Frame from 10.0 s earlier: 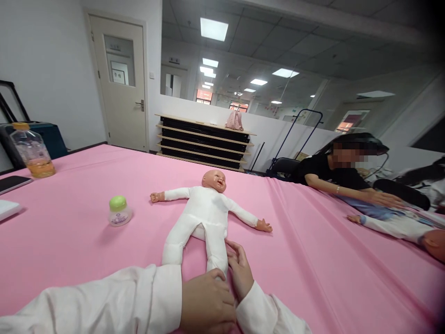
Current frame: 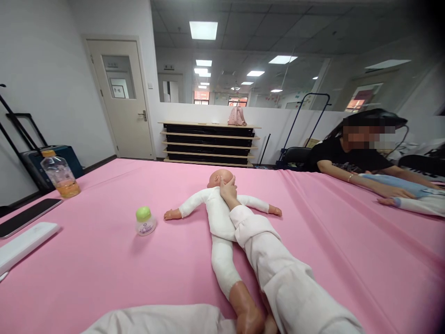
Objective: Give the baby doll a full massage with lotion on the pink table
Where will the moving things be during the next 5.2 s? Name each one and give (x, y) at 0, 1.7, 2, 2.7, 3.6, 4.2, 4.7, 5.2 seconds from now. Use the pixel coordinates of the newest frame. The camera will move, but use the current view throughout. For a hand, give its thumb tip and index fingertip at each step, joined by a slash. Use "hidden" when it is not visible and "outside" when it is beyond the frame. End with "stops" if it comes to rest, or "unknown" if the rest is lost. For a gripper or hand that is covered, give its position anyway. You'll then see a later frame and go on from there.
small clear lotion bottle with green cap: (145, 222) (145, 222) (145, 222) (144, 220) (192, 221) (166, 223) stops
right hand: (221, 176)/(235, 176) (239, 240)/(228, 229) (240, 240)/(231, 218) (211, 222)/(206, 210) (212, 226)/(199, 228) (213, 228)/(197, 229) unknown

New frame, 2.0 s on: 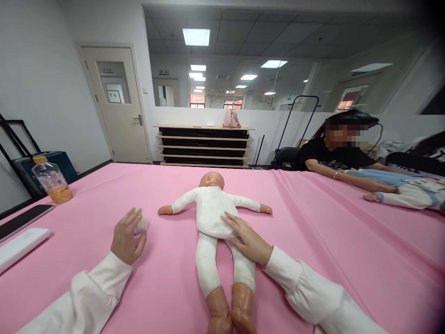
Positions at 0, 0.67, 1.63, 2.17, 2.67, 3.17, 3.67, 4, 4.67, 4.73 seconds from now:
small clear lotion bottle with green cap: (141, 224) (137, 221) (183, 220) (157, 222) stops
left hand: (144, 228)/(142, 215) (149, 226)/(135, 214) (180, 228)/(172, 211) (166, 230)/(152, 211) (249, 294)/(263, 259) (245, 271)/(252, 237) (211, 188)/(213, 181) (215, 193)/(213, 185) (215, 200)/(217, 197) (215, 200)/(215, 194)
right hand: (228, 236)/(220, 216) (200, 220)/(196, 208) (201, 224)/(189, 226) (201, 225)/(187, 227) unknown

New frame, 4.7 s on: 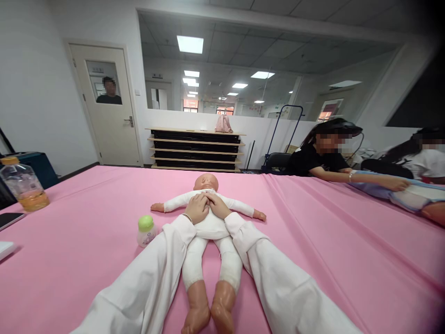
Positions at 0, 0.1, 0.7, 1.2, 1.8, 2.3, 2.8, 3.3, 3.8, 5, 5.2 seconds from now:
left hand: (208, 206)/(209, 203) (208, 206)/(208, 200) (208, 205)/(210, 204) (207, 202)/(205, 193) (183, 198)/(181, 189) (182, 202)/(180, 197) (215, 218)/(219, 207) (212, 219)/(215, 217) (211, 217)/(213, 212) (202, 223)/(201, 210) (201, 253)/(210, 243)
right hand: (209, 201)/(200, 193) (210, 202)/(201, 193) (212, 205)/(205, 198) (215, 204)/(216, 195) (232, 205)/(232, 195) (238, 208)/(241, 201) (215, 217)/(208, 209) (216, 219)/(210, 214) (218, 218)/(215, 213) (225, 223)/(225, 213) (223, 250)/(211, 242)

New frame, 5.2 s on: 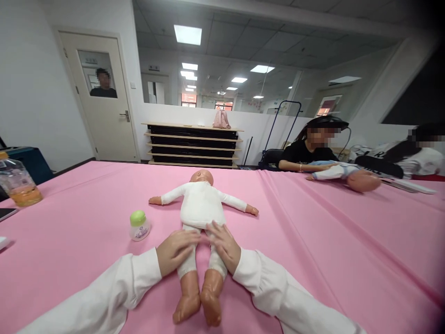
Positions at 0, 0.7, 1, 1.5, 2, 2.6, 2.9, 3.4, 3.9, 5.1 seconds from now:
left hand: (192, 245)/(202, 236) (190, 278)/(205, 276) (190, 248)/(197, 234) (193, 268)/(206, 265) (192, 260)/(202, 261) (192, 247)/(200, 247) (188, 247)/(197, 252) (192, 255)/(201, 253) (193, 251)/(200, 242) (194, 268)/(205, 271)
right hand: (214, 243)/(204, 235) (218, 280)/(198, 277) (216, 242)/(206, 240) (214, 273)/(199, 268) (212, 288)/(195, 274) (214, 259)/(202, 252) (215, 268)/(202, 256) (213, 263)/(201, 258) (218, 242)/(206, 238) (210, 290)/(197, 276)

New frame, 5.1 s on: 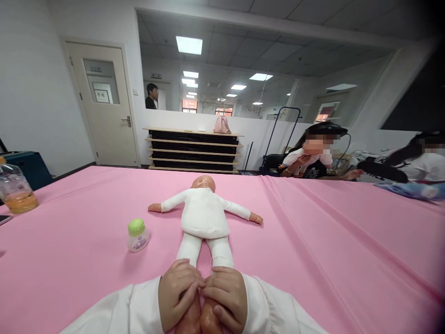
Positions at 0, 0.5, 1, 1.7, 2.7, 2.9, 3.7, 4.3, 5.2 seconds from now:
left hand: (195, 284)/(208, 287) (197, 287)/(210, 283) (194, 307)/(208, 321) (213, 220)/(219, 221) (208, 216)/(212, 214) (201, 218)/(205, 212) (198, 222)/(203, 213) (181, 225)/(187, 226) (196, 202)/(193, 194)
right hand: (214, 310)/(199, 293) (212, 289)/(202, 288) (216, 304)/(206, 307) (195, 200)/(189, 198) (201, 200)/(197, 198) (207, 209)/(202, 203) (207, 212)/(201, 204) (226, 219)/(226, 231) (209, 200)/(214, 193)

